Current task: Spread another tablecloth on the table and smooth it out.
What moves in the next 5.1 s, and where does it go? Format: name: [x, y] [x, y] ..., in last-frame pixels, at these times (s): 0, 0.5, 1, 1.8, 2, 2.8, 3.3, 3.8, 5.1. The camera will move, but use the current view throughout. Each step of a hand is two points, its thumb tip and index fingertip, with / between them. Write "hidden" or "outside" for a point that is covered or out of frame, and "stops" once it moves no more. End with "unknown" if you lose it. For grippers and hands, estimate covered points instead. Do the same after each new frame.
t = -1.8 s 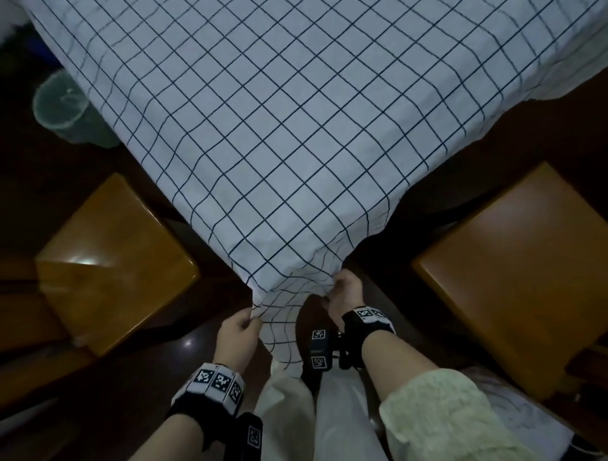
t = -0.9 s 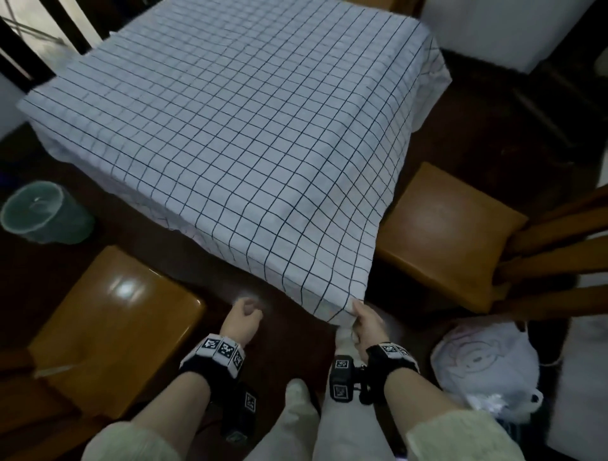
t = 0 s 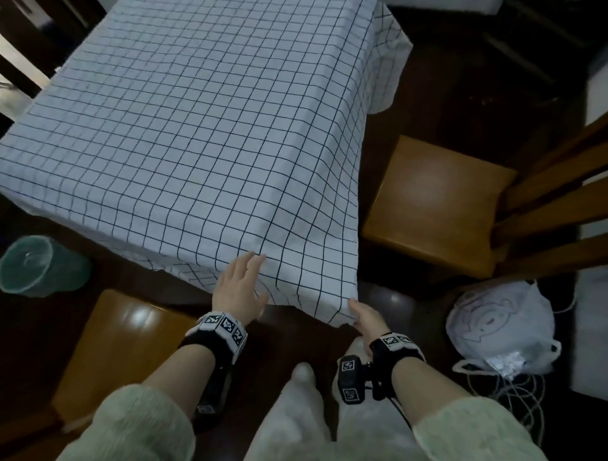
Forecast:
white grid-pattern tablecloth: [204, 133] [220, 139] [221, 143] [225, 151] [229, 148] [227, 145] [219, 137] [214, 142] [219, 165]
left hand: [269, 290]/[263, 251] [254, 285]/[278, 247] [242, 289]/[273, 267] [251, 283]/[268, 276] [243, 290]/[278, 270] [252, 285]/[265, 278] [265, 281]/[265, 284] [260, 278]/[272, 275] [251, 303]/[263, 298]
right hand: [348, 300]/[347, 303] [331, 315]/[339, 320] [323, 324]/[330, 330] [333, 330]/[333, 336] [339, 336]/[342, 344] [341, 328]/[342, 333] [320, 311]/[320, 320] [263, 282]/[293, 268] [294, 362]/[296, 368]

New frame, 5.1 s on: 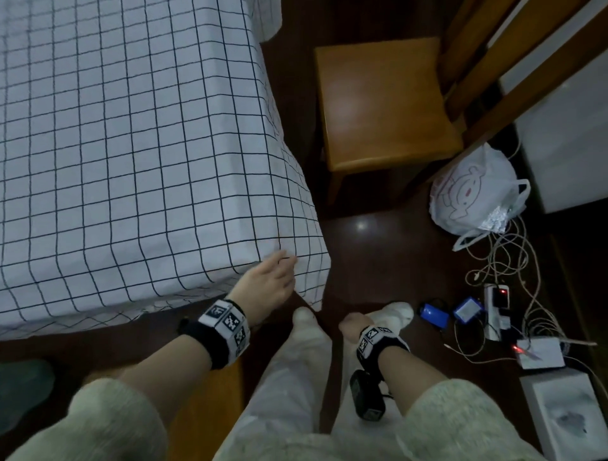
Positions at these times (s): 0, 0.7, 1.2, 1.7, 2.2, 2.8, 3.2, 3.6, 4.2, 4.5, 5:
white grid-pattern tablecloth: [143, 157] [128, 178] [145, 187] [176, 203] [196, 214] [101, 150] stops
left hand: [274, 294]/[282, 282] [279, 256]/[274, 285] [287, 275]/[282, 296] [288, 288]/[291, 301] [302, 316]/[308, 330] [361, 257]/[362, 255] [336, 171]/[318, 152] [289, 163]/[284, 142] [302, 109]/[295, 114] [258, 54]/[257, 53] outside
right hand: [344, 324]/[346, 328] [314, 281]/[310, 275] [321, 286]/[316, 282] [332, 288]/[324, 286] [344, 288]/[336, 287] [387, 240]/[379, 241] [395, 178]/[385, 182] [312, 101]/[307, 102] [309, 65]/[305, 71] [284, 41]/[284, 39] outside/[293, 8]

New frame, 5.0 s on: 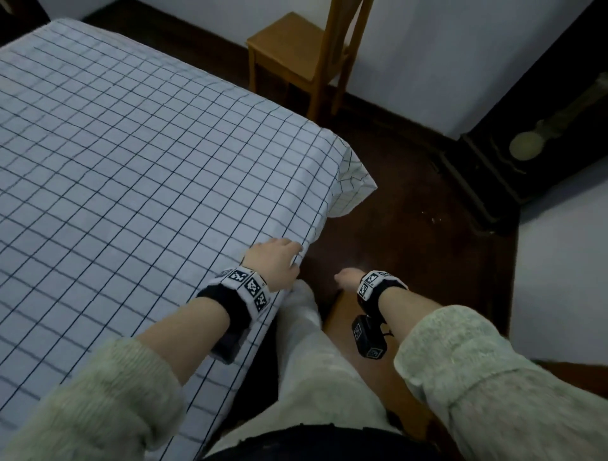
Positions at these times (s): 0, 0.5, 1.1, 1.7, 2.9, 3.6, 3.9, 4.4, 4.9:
white grid-pattern tablecloth: [138, 200] [138, 200] [138, 200] [188, 129] [224, 169] [271, 193] [278, 201] [285, 196] [295, 181]
left hand: [298, 259]/[303, 243] [320, 161]/[320, 152] [308, 164]/[310, 160] [323, 134]/[323, 128] [354, 185]/[356, 194] [362, 192]/[362, 192] [380, 199]/[379, 199] [387, 188]/[385, 187] [374, 188]/[375, 188]
right hand: [336, 277]/[338, 277] [346, 188]/[344, 190] [350, 176]/[347, 168] [335, 148]/[322, 133] [366, 169]/[357, 175] [372, 182]/[377, 188] [378, 190]/[385, 198] [384, 169]/[380, 172] [387, 165]/[385, 166]

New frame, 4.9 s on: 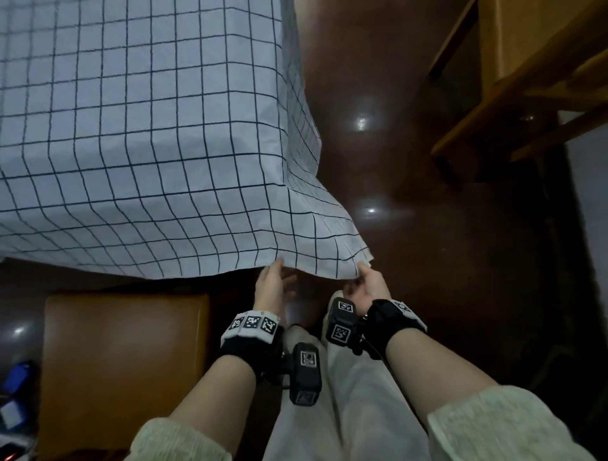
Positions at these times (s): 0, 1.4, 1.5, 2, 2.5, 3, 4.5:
white grid-pattern tablecloth: [161, 143] [177, 51] [181, 45] [192, 43] [194, 47] [186, 47] [183, 116]
left hand: [281, 260]/[288, 263] [269, 190]/[293, 156] [268, 189]/[290, 159] [271, 189]/[299, 161] [275, 182]/[285, 183] [273, 184]/[278, 187] [298, 243]/[290, 242]
right hand: [353, 262]/[348, 260] [370, 257]/[363, 258] [373, 260]/[363, 259] [370, 261]/[363, 263] [364, 266]/[362, 267] [293, 205]/[332, 181] [317, 277]/[319, 272]

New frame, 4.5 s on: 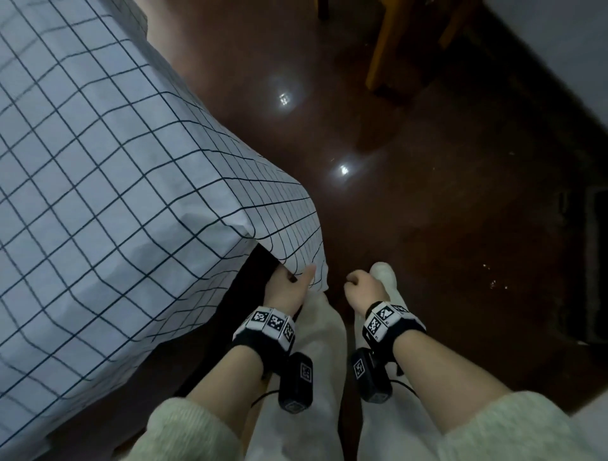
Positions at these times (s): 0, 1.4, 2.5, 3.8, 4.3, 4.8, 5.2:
white grid-pattern tablecloth: [119, 219] [140, 204] [39, 198] [39, 198] outside outside outside
left hand: [313, 264]/[303, 267] [316, 307]/[320, 316] [294, 115]/[289, 129] outside outside outside outside
right hand: [349, 281]/[347, 274] [342, 292]/[341, 288] [323, 71]/[320, 85] outside outside outside outside

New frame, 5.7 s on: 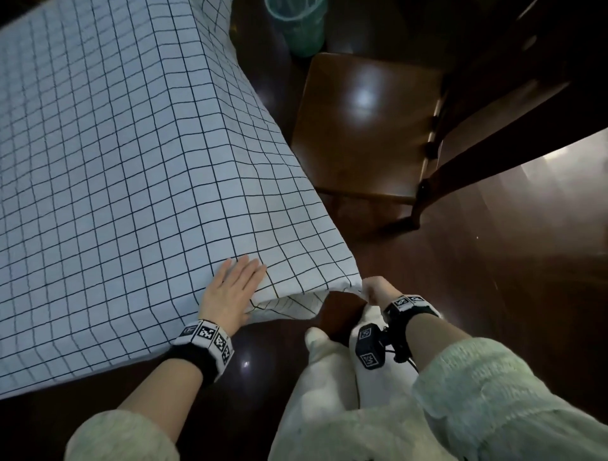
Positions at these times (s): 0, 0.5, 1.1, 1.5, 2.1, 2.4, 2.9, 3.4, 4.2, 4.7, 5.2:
white grid-pattern tablecloth: [143, 195] [147, 198] [142, 202] [137, 206] [139, 208] [146, 200] [151, 201] [145, 203] [129, 227] [140, 230] [138, 230]
left hand: [251, 317]/[259, 261] [248, 319]/[265, 267] [236, 332]/[258, 279] [238, 327]/[259, 293] [260, 312]/[264, 308] [250, 324]/[264, 285] [261, 308]/[269, 298] [257, 309]/[266, 303] [255, 320]/[266, 308] [256, 306]/[265, 291] [259, 305]/[260, 306]
right hand: [354, 293]/[361, 293] [370, 296]/[373, 298] [374, 305]/[382, 306] [376, 310]/[377, 301] [374, 301]/[377, 293] [377, 301]/[380, 293] [375, 298]/[376, 292] [344, 296]/[335, 328] [292, 297]/[283, 296] [292, 294]/[275, 296] [276, 298]/[272, 296]

